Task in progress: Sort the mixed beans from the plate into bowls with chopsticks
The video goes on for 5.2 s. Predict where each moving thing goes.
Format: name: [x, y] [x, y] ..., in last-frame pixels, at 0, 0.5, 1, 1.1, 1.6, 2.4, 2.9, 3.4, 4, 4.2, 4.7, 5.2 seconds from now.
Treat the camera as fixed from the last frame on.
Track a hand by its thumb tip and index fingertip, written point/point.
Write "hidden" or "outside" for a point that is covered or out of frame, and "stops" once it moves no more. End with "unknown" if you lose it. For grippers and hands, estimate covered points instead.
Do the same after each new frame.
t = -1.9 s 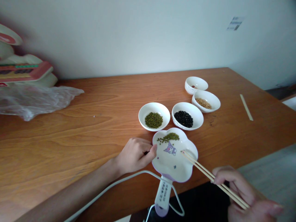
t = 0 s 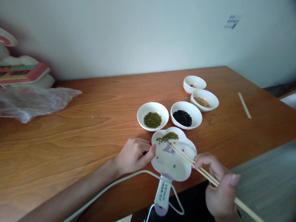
pair of wooden chopsticks: [206, 174] [206, 174] [213, 181] [213, 182] [212, 178] [213, 176] [213, 177] [219, 178] [210, 157] [216, 167] [210, 173] [211, 173]
right hand: [236, 182]/[197, 171] [242, 184]/[197, 172] [269, 210]/[208, 182] [266, 212]/[206, 182] [242, 182]/[204, 178] [242, 177]/[201, 169] [238, 175]/[201, 170] [255, 182]/[206, 173] [241, 151]/[190, 148] [259, 170]/[201, 161] [232, 170]/[195, 165] [235, 171]/[196, 165]

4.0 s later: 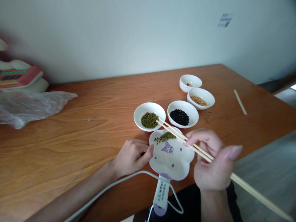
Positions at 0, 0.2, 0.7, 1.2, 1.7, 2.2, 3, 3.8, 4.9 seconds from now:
pair of wooden chopsticks: [206, 155] [212, 165] [208, 170] [208, 170] [208, 170] [216, 174] [216, 173] [211, 168] [211, 168]
right hand: [234, 148]/[187, 147] [253, 165]/[198, 159] [228, 166]/[193, 164] [231, 167]/[194, 164] [221, 161]/[192, 162] [253, 183]/[206, 171] [250, 176]/[204, 167] [237, 165]/[196, 160] [242, 166]/[197, 163]

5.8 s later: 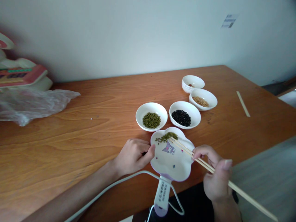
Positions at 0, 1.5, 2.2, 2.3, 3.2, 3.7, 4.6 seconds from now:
pair of wooden chopsticks: [210, 169] [212, 169] [210, 168] [211, 168] [209, 158] [211, 172] [213, 173]
right hand: [231, 164]/[195, 160] [233, 164]/[197, 160] [225, 159]/[194, 159] [226, 160]/[194, 159] [227, 150]/[194, 153] [238, 173]/[198, 166] [247, 179]/[200, 168]

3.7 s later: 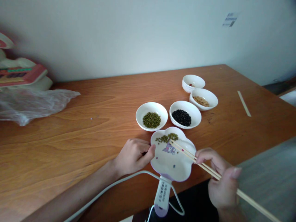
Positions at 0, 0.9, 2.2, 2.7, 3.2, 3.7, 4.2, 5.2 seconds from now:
pair of wooden chopsticks: [212, 172] [214, 174] [211, 172] [213, 161] [209, 171] [209, 171] [211, 160] [209, 163]
right hand: [239, 173]/[198, 166] [249, 180]/[201, 168] [237, 172]/[198, 167] [260, 165]/[196, 154] [232, 169]/[195, 165] [233, 168]/[196, 165] [260, 165]/[197, 154] [223, 154]/[194, 156]

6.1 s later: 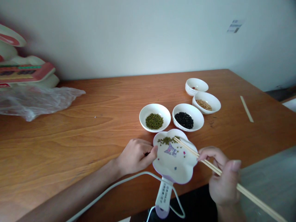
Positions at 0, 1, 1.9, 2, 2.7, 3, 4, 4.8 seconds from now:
pair of wooden chopsticks: [216, 170] [209, 158] [210, 173] [210, 172] [212, 160] [215, 170] [208, 169] [206, 171]
right hand: [242, 167]/[201, 161] [250, 156]/[191, 151] [236, 174]/[198, 167] [232, 172]/[198, 166] [260, 162]/[197, 154] [244, 169]/[201, 162] [225, 163]/[194, 162] [229, 173]/[196, 166]

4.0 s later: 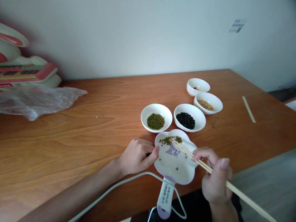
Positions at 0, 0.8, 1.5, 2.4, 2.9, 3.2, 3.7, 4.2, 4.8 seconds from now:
right hand: [227, 164]/[196, 162] [231, 174]/[198, 167] [261, 183]/[204, 169] [233, 172]/[196, 163] [234, 172]/[196, 163] [233, 170]/[195, 163] [232, 170]/[195, 164] [251, 176]/[202, 165] [241, 170]/[204, 163]

